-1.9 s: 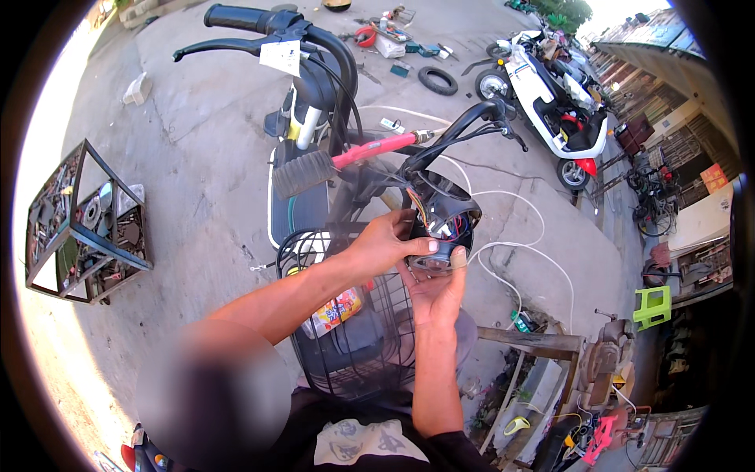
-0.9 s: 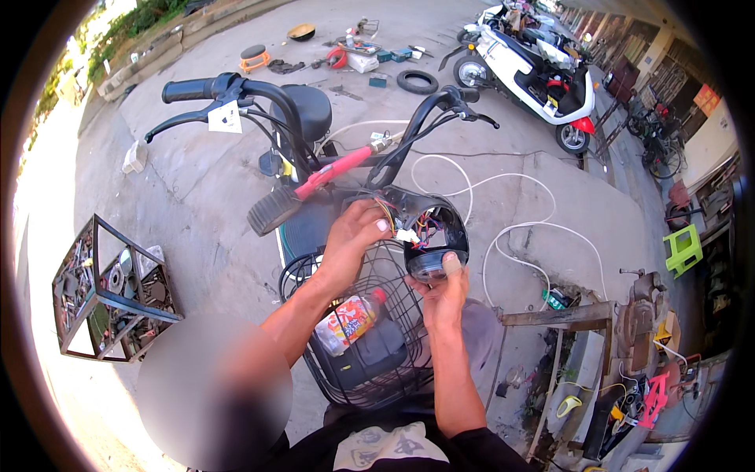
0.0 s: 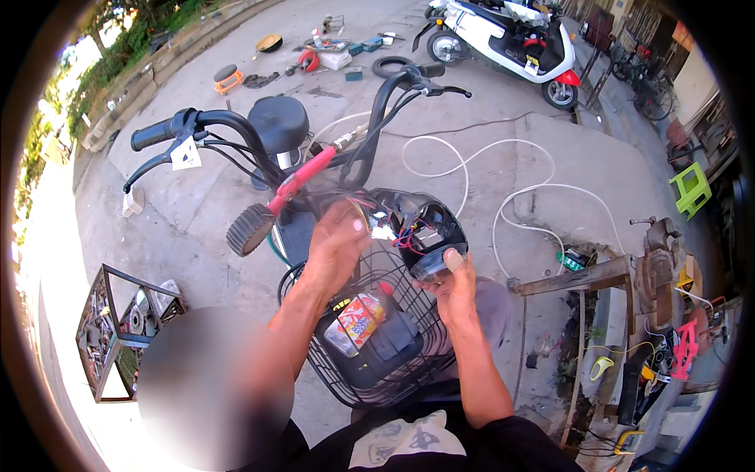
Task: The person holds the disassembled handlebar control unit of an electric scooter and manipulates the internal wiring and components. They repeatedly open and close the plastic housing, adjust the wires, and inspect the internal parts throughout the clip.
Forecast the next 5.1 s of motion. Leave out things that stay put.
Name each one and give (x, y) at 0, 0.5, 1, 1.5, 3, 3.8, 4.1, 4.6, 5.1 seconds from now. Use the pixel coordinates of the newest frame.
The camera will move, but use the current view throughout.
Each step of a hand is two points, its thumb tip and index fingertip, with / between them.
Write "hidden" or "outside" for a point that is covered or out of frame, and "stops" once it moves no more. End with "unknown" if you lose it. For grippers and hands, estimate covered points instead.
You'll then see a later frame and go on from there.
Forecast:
left hand: (360, 219)/(365, 197) (355, 221)/(361, 194) (363, 224)/(357, 194) (372, 229)/(358, 195) (404, 430)/(393, 426) (392, 207)/(395, 177) (386, 207)/(395, 182) (409, 224)/(428, 200) (428, 268)/(454, 244)
right hand: (447, 252)/(444, 243) (444, 256)/(438, 241) (441, 258)/(436, 244) (441, 258)/(435, 244) (454, 253)/(436, 241) (443, 257)/(434, 241) (439, 260)/(434, 243) (430, 270)/(440, 244) (429, 271)/(456, 242)

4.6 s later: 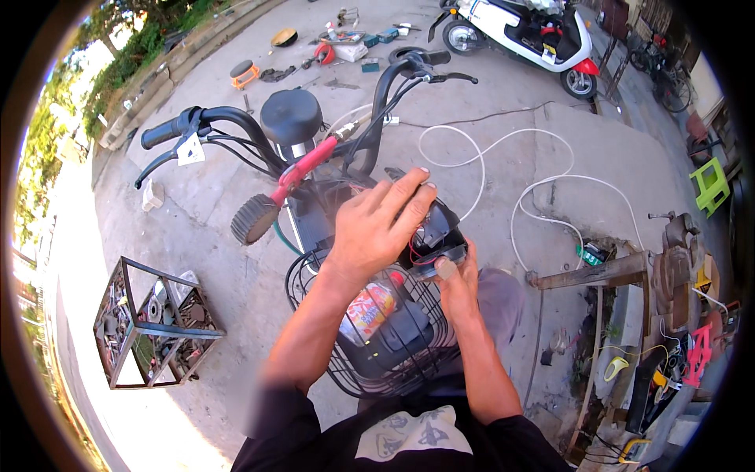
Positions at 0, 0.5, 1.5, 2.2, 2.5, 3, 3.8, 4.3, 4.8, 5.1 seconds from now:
black headlight control housing with wires: (435, 237) (442, 218) (440, 229) (426, 230) (419, 238) (401, 246) (408, 241) (428, 228) (418, 224) (422, 219)
dark oval display cover: hidden hidden (371, 267) (364, 261) (365, 262) hidden hidden (383, 263) (381, 258) (383, 250)
left hand: (411, 212)/(427, 188) (428, 258)/(453, 233) (336, 278)/(340, 261) (336, 226)/(341, 247) (351, 243)/(352, 226) (366, 249)/(367, 227) (377, 243)/(372, 215) (382, 238)/(377, 220) (367, 230)/(365, 214) (359, 226)/(358, 210)
right hand: (436, 260)/(449, 234) (435, 261)/(465, 232) (409, 273)/(479, 235) (403, 275)/(466, 237) (399, 276)/(450, 249) (391, 278)/(417, 270) (397, 273)/(432, 260) (410, 268)/(465, 231) (400, 262)/(454, 222) (406, 258)/(456, 220)

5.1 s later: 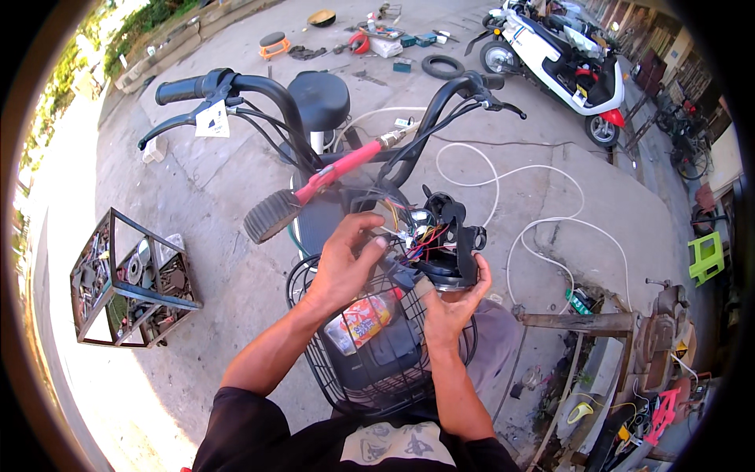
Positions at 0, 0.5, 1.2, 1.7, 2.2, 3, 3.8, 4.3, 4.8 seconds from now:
black headlight control housing with wires: (444, 245) (447, 248) (436, 250) (430, 248) (425, 248) (432, 247) (442, 252) (440, 252) (434, 251)
dark oval display cover: (399, 270) (406, 272) (398, 287) (399, 287) (387, 282) (394, 287) stops
left hand: (379, 240)/(381, 222) (381, 243)/(379, 246) (371, 257)/(364, 265) (361, 255)/(366, 257) (364, 237)/(371, 244) (378, 248)/(392, 219) (375, 251)/(394, 230) (371, 249)/(388, 234) (370, 247)/(386, 227)
right hand: (419, 283)/(476, 254) (432, 281)/(475, 251) (425, 289)/(469, 252) (430, 285)/(462, 250) (428, 285)/(458, 251) (443, 290)/(464, 252) (438, 296)/(476, 257) (443, 296)/(476, 257) (436, 293)/(467, 254)

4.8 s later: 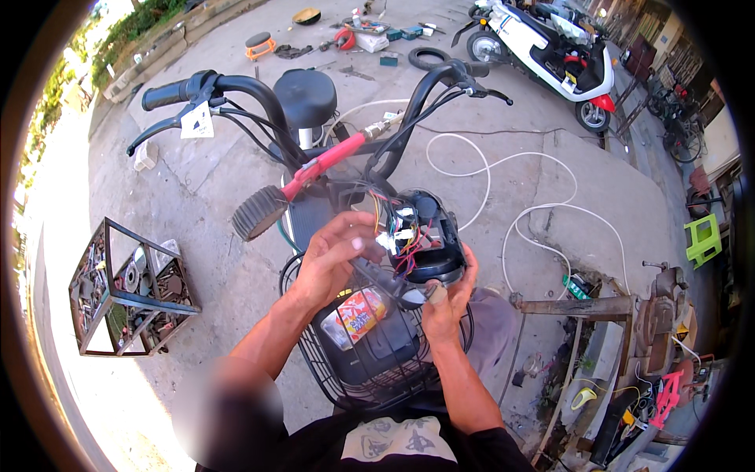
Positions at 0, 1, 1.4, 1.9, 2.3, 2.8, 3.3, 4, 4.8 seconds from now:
black headlight control housing with wires: (425, 241) (428, 239) (429, 240) (431, 241) (438, 242) (441, 242) (445, 243) (441, 243) (435, 244)
dark oval display cover: (385, 280) (389, 276) (389, 277) (389, 276) (392, 274) (391, 275) (390, 273) (384, 260) (383, 267)
left hand: (359, 239)/(374, 219) (364, 240)/(376, 223) (365, 240)/(376, 224) (363, 238)/(376, 226) (359, 237)/(376, 225) (356, 238)/(376, 224) (350, 239)/(373, 223) (375, 249)/(378, 217) (380, 267)/(374, 208)
right hand: (428, 283)/(459, 243) (436, 281)/(463, 243) (428, 282)/(464, 244) (438, 285)/(469, 245) (431, 284)/(475, 247) (429, 290)/(478, 249) (423, 286)/(481, 251) (415, 289)/(481, 253) (410, 288)/(473, 249)

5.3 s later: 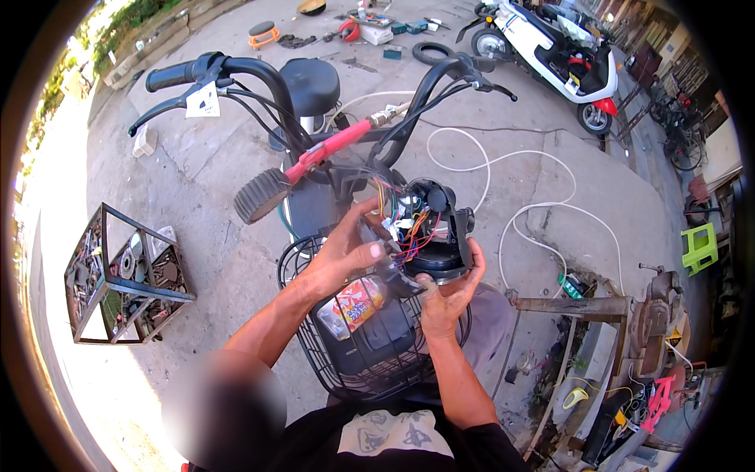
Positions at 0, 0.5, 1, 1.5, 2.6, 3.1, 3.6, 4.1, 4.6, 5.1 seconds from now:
black headlight control housing with wires: (434, 232) (434, 233) (431, 232) (432, 231) (443, 225) (448, 224) (445, 223) (447, 222) (439, 224) (439, 229)
dark oval display cover: (388, 257) (388, 260) (389, 262) (389, 261) (406, 245) (409, 243) (409, 239) (409, 239) (402, 242) (392, 233)
left hand: (385, 249)/(383, 205) (383, 244)/(383, 206) (385, 245)/(387, 210) (384, 245)/(388, 210) (390, 248)/(385, 206) (388, 243)/(382, 213) (387, 241)/(379, 205) (388, 243)/(378, 204) (385, 242)/(381, 200) (369, 224)/(371, 193)
right hand: (415, 277)/(473, 239) (416, 277)/(469, 237) (417, 277)/(469, 238) (419, 276)/(469, 238) (444, 270)/(469, 236) (442, 268)/(468, 236) (436, 272)/(464, 234) (439, 270)/(462, 233) (432, 276)/(465, 236) (420, 271)/(463, 234)

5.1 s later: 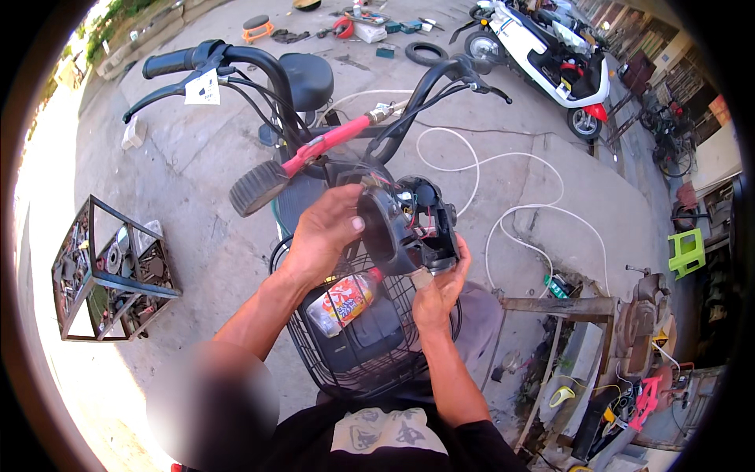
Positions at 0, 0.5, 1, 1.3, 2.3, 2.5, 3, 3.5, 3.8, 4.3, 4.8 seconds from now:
dark oval display cover: (385, 230) (382, 227) (374, 252) (367, 258) (377, 243) (379, 236) (379, 241) (383, 249) (386, 251) stops
left hand: (362, 220)/(364, 190) (356, 214)/(362, 192) (338, 207)/(357, 221) (341, 202)/(357, 232) (351, 195)/(362, 213) (356, 194)/(367, 211) (358, 202)/(366, 219) (360, 217)/(371, 223) (363, 217)/(375, 224) stops
right hand: (412, 267)/(454, 232) (412, 265)/(451, 233) (406, 270)/(451, 233) (397, 273)/(446, 232) (409, 249)/(446, 225) (413, 247)/(448, 223) (419, 252)/(449, 226) (419, 264)/(461, 232) (418, 267)/(466, 234) stops

